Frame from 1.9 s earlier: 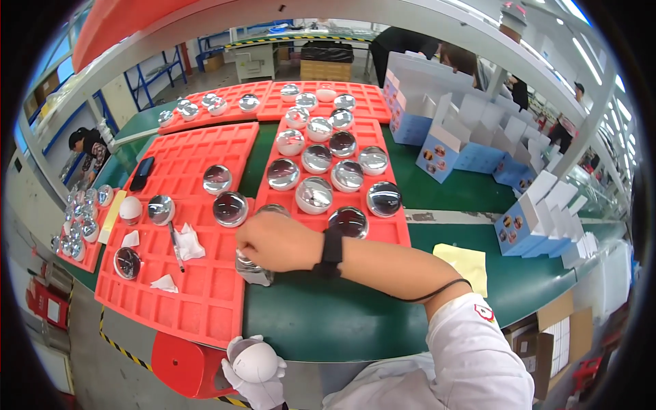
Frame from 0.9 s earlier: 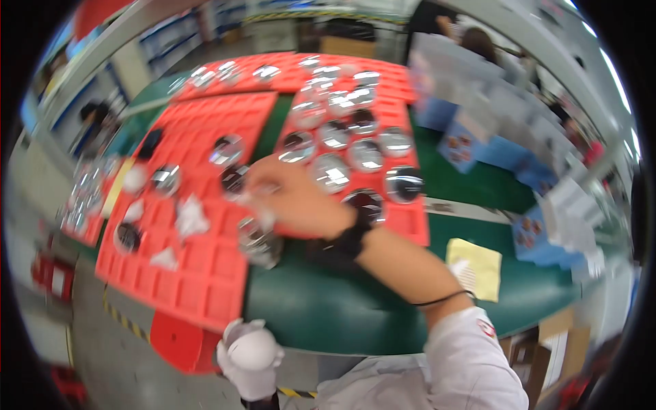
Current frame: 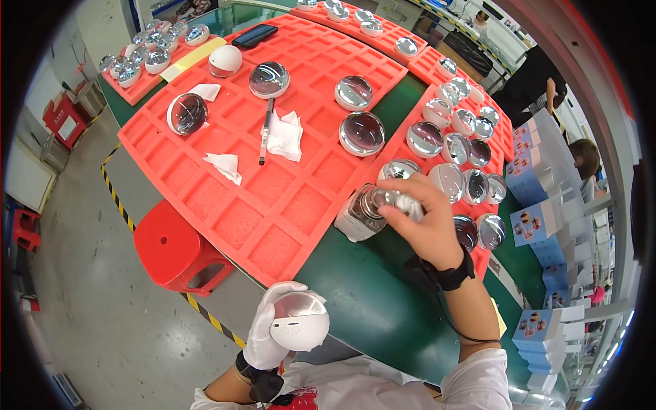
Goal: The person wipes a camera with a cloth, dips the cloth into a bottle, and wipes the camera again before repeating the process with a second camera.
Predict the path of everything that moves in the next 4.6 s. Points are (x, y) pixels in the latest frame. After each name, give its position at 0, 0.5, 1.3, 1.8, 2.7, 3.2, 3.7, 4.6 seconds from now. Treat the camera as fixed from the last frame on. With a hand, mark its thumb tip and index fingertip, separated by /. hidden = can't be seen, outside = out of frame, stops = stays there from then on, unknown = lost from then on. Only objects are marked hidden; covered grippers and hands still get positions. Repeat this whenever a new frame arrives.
white spherical camera with mirrored dome: (299, 321) (300, 322) (307, 316) (370, 334) (477, 362) (506, 342) (512, 320) (588, 302)
white wiping cloth: (406, 205) (413, 205) (420, 192) hidden hidden hidden hidden (588, 264)
clear glass bottle: (362, 213) (363, 213) (367, 209) (395, 208) (422, 228) (410, 224) (396, 217) (386, 211)
left hand: (264, 300)/(300, 288) (264, 303)/(301, 289) (276, 295)/(309, 284) (349, 315)/(374, 291) (484, 349)/(485, 324) (517, 326)/(511, 304) (524, 291)/(518, 278) (587, 325)/(591, 269)
right hand: (384, 214)/(383, 187) (383, 213)/(387, 186) (406, 200)/(397, 173) (462, 209)/(461, 195) (517, 244)/(516, 237) (515, 241)/(512, 235) (511, 230)/(505, 227) (587, 268)/(588, 260)

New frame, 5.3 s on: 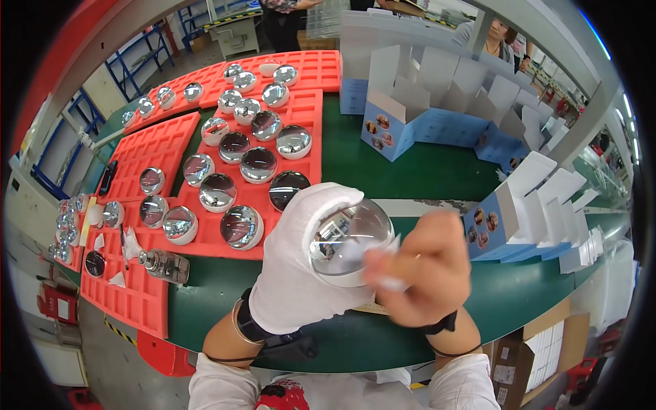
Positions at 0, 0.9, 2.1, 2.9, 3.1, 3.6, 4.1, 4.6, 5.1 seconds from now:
white spherical camera with mirrored dome: (351, 243) (337, 257) (344, 274) (366, 288) (373, 281) (465, 377) (583, 290) (422, 208) (366, 197)
white wiping cloth: (381, 266) (395, 228) (406, 242) (429, 293) (435, 297) outside (624, 288) (473, 208) (394, 197)
left hand: (377, 270)/(351, 200) (372, 284)/(344, 216) (376, 302)/(349, 240) (384, 328)/(372, 237) (392, 340)/(387, 227) (478, 397)/(502, 256) (591, 287)/(601, 240) (383, 172)/(424, 174) (321, 164)/(374, 164)
right hand: (367, 269)/(368, 257) (374, 232)/(374, 226) (392, 240)/(400, 250) (442, 315)/(388, 229) (414, 338)/(406, 237) outside/(570, 398) unknown

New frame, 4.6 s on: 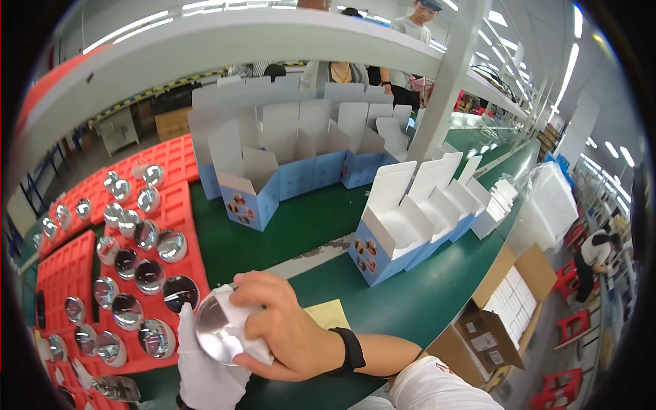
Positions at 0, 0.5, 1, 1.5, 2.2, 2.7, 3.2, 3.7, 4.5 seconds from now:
white spherical camera with mirrored dome: (226, 326) (184, 329) (200, 327) (173, 345) (162, 349) (184, 336) (229, 354) (171, 348) (154, 388)
white wiping cloth: (246, 326) (196, 328) (218, 311) (196, 363) (183, 358) (179, 357) (219, 362) (171, 352) (151, 384)
left hand: (178, 312)/(216, 295) (143, 316)/(181, 298) (159, 311)/(197, 299) (136, 335)/(162, 315) (120, 340)/(155, 313) (142, 335)/(172, 308) (177, 330)/(205, 311) (137, 325)/(168, 320) (117, 348)/(157, 354)
right hand: (240, 354)/(223, 316) (214, 361)/(197, 325) (234, 328)/(207, 304) (213, 384)/(182, 367) outside/(168, 381) outside/(174, 371) (229, 409)/(193, 335) outside/(176, 373) outside/(159, 399)

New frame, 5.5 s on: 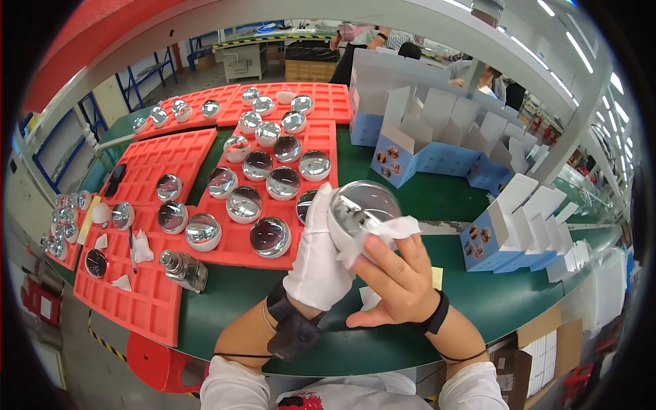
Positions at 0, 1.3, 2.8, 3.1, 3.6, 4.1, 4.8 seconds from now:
white spherical camera with mirrored dome: (364, 217) (372, 214) (394, 214) (408, 214) (421, 229) (419, 230) (415, 231)
white wiping cloth: (381, 235) (374, 220) (400, 181) (420, 188) (429, 216) (437, 225) (441, 223)
left hand: (318, 192)/(363, 194) (351, 191)/(377, 184) (395, 227)/(392, 201) (395, 205)/(401, 197) (388, 194)/(417, 205) (391, 202)/(413, 207) (384, 201)/(410, 206)
right hand: (346, 324)/(358, 248) (355, 267)/(355, 206) (400, 255)/(404, 186) (406, 258)/(429, 190) (402, 267)/(440, 216) (404, 266)/(438, 249) (408, 272)/(450, 237)

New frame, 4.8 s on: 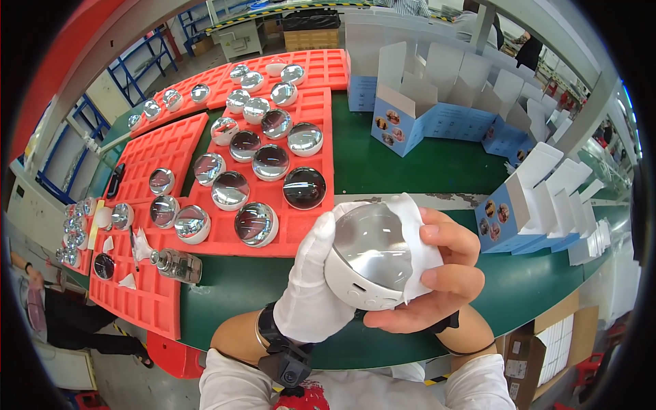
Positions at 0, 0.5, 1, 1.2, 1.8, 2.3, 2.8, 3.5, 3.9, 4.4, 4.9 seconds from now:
white spherical camera with mirrored dome: (373, 256) (366, 260) (335, 276) (288, 368) outside outside outside (268, 401) (269, 396) outside outside
white wiping cloth: (417, 246) (404, 250) (374, 261) (314, 357) outside outside outside (274, 405) (271, 400) outside outside
left hand: (325, 211)/(378, 209) (317, 224)/(354, 208) (289, 246)/(321, 224) (238, 326)/(279, 296) (228, 374)/(260, 361) (227, 396)/(263, 386) (233, 398)/(263, 384) (243, 385)/(268, 359) (249, 380)/(275, 352) outside/(260, 401) outside
right hand: (359, 314)/(425, 277) (355, 311)/(390, 299) (330, 335)/(356, 325) outside/(331, 405) outside outside outside outside outside outside unknown

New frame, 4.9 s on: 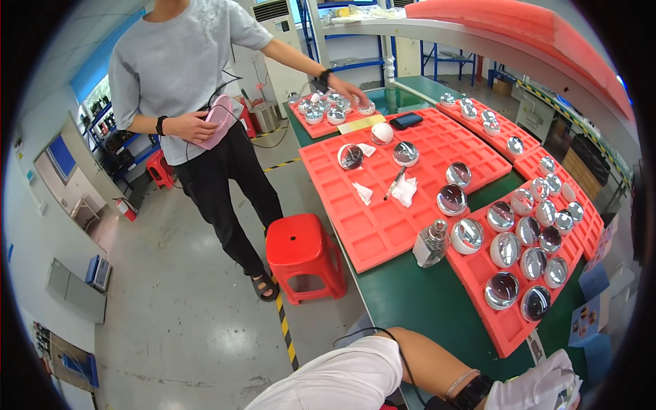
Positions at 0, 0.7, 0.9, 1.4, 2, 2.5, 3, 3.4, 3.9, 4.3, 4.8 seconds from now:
white spherical camera with mirrored dome: (562, 397) hidden hidden (588, 360) (586, 356) (584, 358) (584, 358) (584, 362) (582, 361) (582, 361) (582, 344)
white wiping cloth: (578, 388) hidden hidden (598, 355) (593, 352) (591, 355) (591, 356) (589, 360) (589, 358) (589, 357) (594, 351)

